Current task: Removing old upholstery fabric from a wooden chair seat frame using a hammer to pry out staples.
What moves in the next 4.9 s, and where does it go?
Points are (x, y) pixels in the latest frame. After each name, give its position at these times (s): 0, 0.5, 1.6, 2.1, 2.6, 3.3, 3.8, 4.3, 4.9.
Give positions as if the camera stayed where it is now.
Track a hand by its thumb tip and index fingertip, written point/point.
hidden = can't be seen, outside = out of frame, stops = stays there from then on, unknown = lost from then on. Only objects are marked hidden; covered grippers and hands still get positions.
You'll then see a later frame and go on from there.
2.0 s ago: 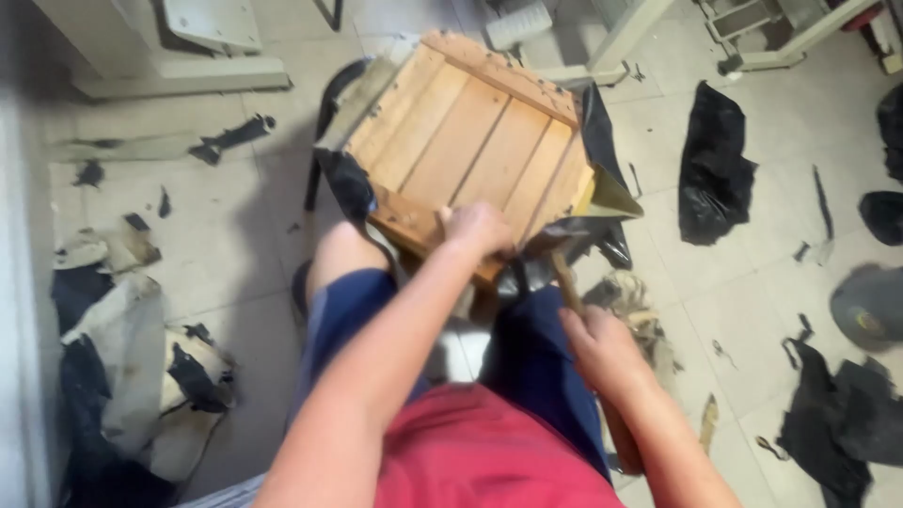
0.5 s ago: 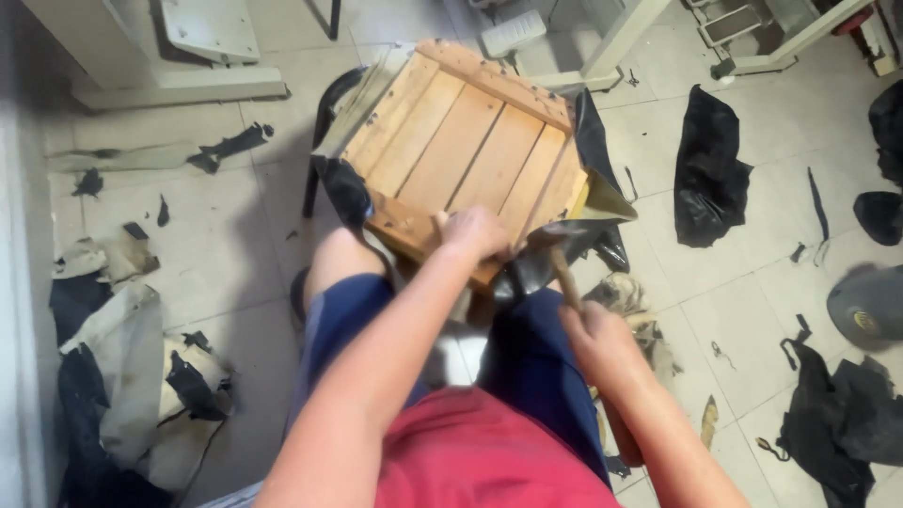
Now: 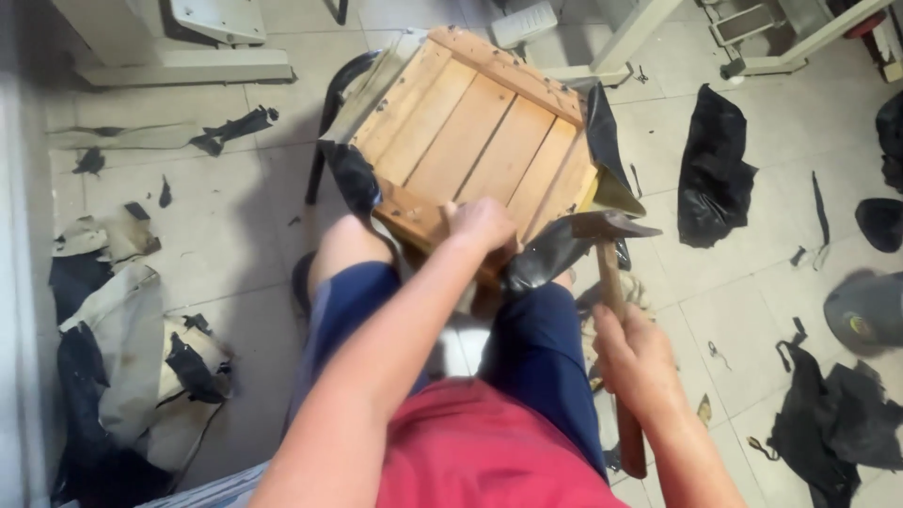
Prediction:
hammer with wooden handle: (615, 303) (588, 305) (590, 306) (590, 300) (592, 329) (591, 294) (567, 311) (588, 336) (577, 257)
left hand: (514, 228)/(507, 229) (520, 233)/(509, 228) (518, 232)/(508, 231) (510, 246)/(498, 235) (516, 236)/(509, 232) (510, 244)/(505, 236) (511, 251)/(504, 240) (476, 230)/(467, 205) (374, 114)/(365, 143)
right hand: (599, 307)/(598, 339) (569, 313)/(570, 325) (573, 312)/(577, 334) (580, 317)/(592, 335) (579, 334)/(593, 340) (580, 311)/(592, 322) (555, 312)/(567, 335) (577, 342)/(583, 363) (534, 249)/(559, 255)

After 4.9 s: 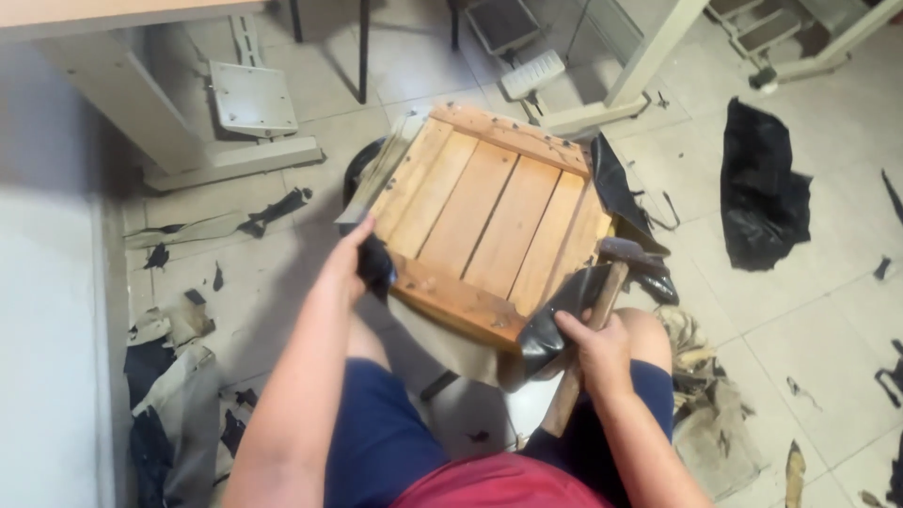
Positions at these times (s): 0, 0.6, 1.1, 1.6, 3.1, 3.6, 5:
hammer with wooden handle: (598, 317) (610, 260) (609, 262) (584, 272) (585, 358) stops
wooden chair seat with torn black upholstery: (488, 226) (475, 196) (481, 201) (462, 202) (455, 186) (465, 186) (462, 189)
left hand: (378, 206)/(377, 227) (376, 229)/(353, 254) (394, 248)/(336, 220) (508, 304)/(510, 275) (531, 281)/(525, 280) (523, 278)/(529, 285) (534, 287)/(526, 289)
right hand: (551, 314)/(581, 316) (561, 271)/(584, 261) (565, 271)/(585, 265) (538, 275)/(558, 268) (573, 361)/(576, 385) stops

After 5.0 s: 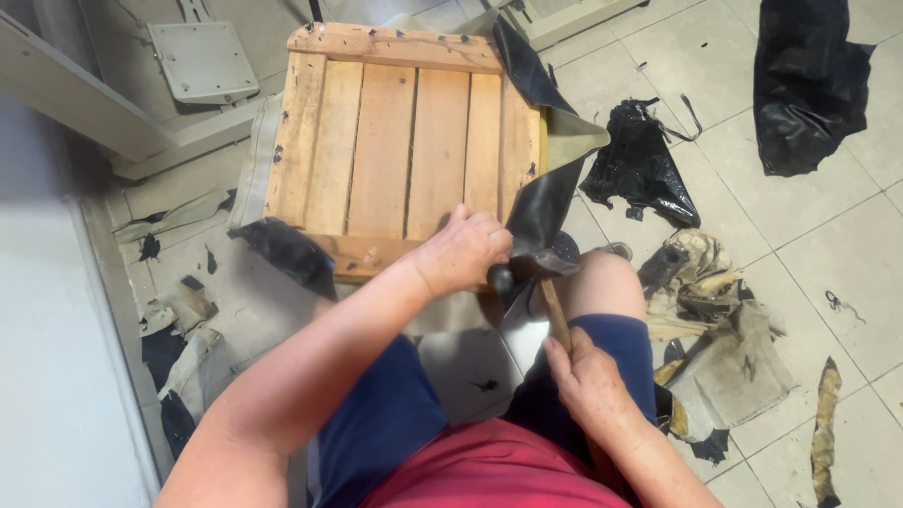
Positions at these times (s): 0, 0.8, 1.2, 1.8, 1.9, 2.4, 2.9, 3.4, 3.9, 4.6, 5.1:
hammer with wooden handle: (560, 332) (562, 340) (554, 330) (530, 320) (529, 316) (551, 312) (549, 327) (545, 325) (559, 310) (551, 296) (540, 310)
wooden chair seat with torn black upholstery: (405, 155) (392, 165) (386, 177) stops
left hand: (503, 258)/(495, 261) (471, 331)/(454, 227) (461, 343)/(457, 235) (460, 341)/(450, 233) (460, 341)/(452, 234) (458, 338)/(452, 234) (457, 339)/(455, 236) (461, 342)/(453, 237) (462, 343)/(455, 237) (461, 343)/(453, 236) (464, 334)/(454, 236)
right hand: (550, 342)/(564, 364) (542, 349)/(557, 363) (544, 343)/(559, 358) (521, 329)/(539, 340) (518, 324)/(536, 336) (540, 332)/(559, 343) (533, 349)/(561, 342) (524, 341)/(548, 343) (542, 328)/(556, 316) (533, 320)/(564, 320) (532, 324)/(558, 317)

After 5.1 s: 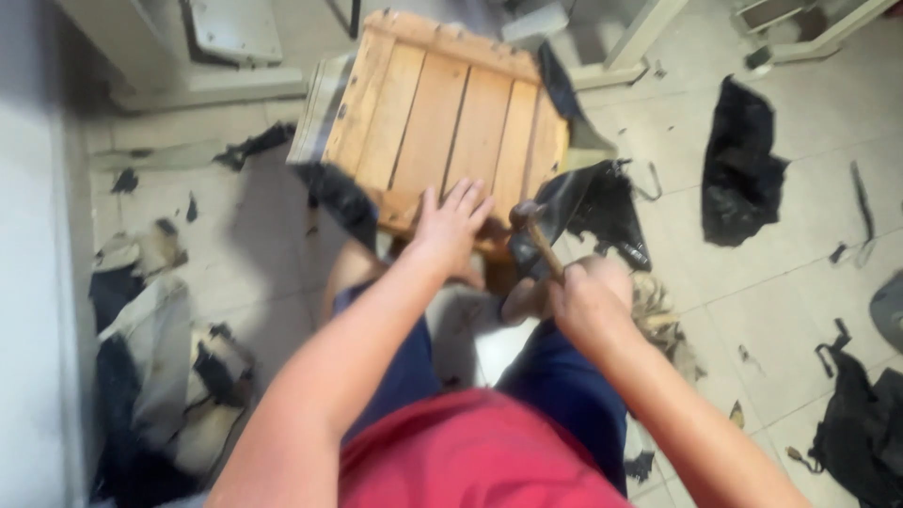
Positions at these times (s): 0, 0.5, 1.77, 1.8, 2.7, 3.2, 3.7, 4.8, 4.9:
hammer with wooden handle: (557, 271) (589, 279) (571, 266) (577, 264) (597, 254) (558, 279) (566, 264) (591, 281) (608, 270)
left hand: (483, 287)/(489, 202) (483, 289)/(492, 201) (481, 290)/(492, 202) (481, 290)/(492, 202) (484, 290)/(490, 202) (483, 286)/(491, 202) (480, 288)/(487, 201) (500, 273)/(492, 201) (503, 258)/(492, 201)
right hand: (549, 281)/(570, 279) (567, 271)/(574, 298) (560, 273)/(569, 285) (563, 268)/(570, 281) (581, 270)/(604, 279) (555, 290)/(569, 282) (560, 280)/(582, 282) (572, 268)/(573, 282) (592, 262)/(593, 282)

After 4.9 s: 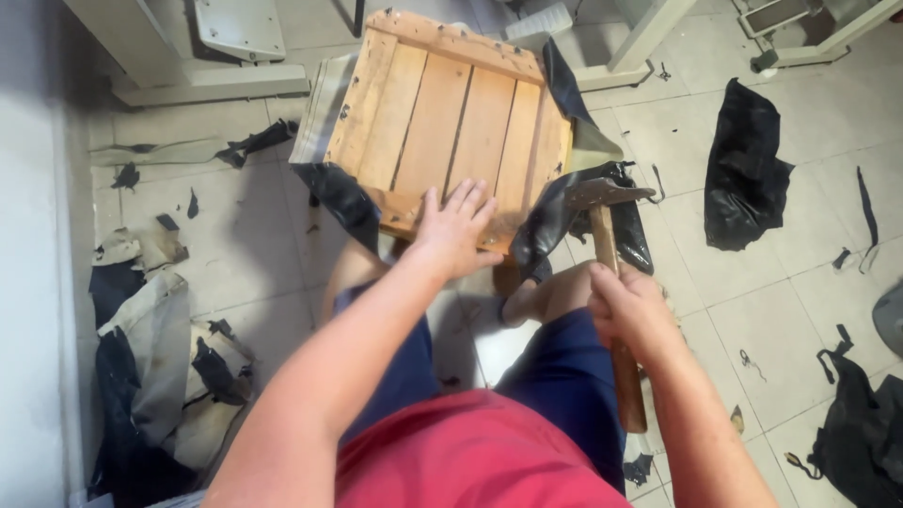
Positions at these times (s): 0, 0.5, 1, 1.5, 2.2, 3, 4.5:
hammer with wooden handle: (610, 275) (598, 283) (545, 289) (570, 294) (550, 290) (559, 279) (587, 310)
right hand: (593, 266)/(594, 287) (574, 281)/(584, 290) (537, 306)/(551, 313) (554, 302)/(563, 314) (538, 285)/(546, 300) (553, 295)/(571, 281) (577, 294)/(570, 317)

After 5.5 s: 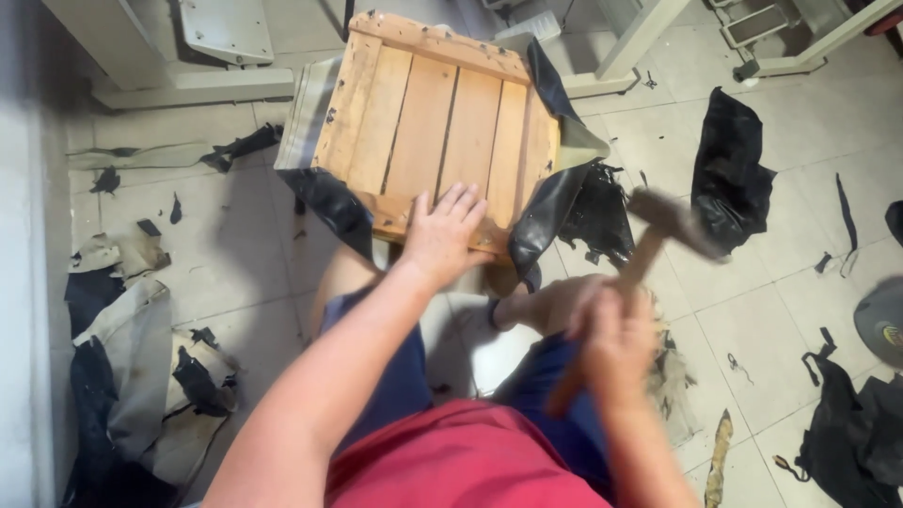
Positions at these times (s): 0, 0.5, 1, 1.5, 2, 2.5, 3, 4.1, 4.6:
hammer with wooden handle: (629, 282) (573, 325) (595, 272) (570, 209) (534, 152) (511, 171) (602, 206) (581, 193) (617, 237)
right hand: (613, 290)/(606, 297) (567, 328)/(574, 302) (557, 279)/(559, 263) (534, 208)/(535, 210) (507, 146)/(521, 164) (486, 153)/(507, 157) (579, 196)/(579, 197) (585, 171)/(579, 177) (612, 178)/(622, 197)

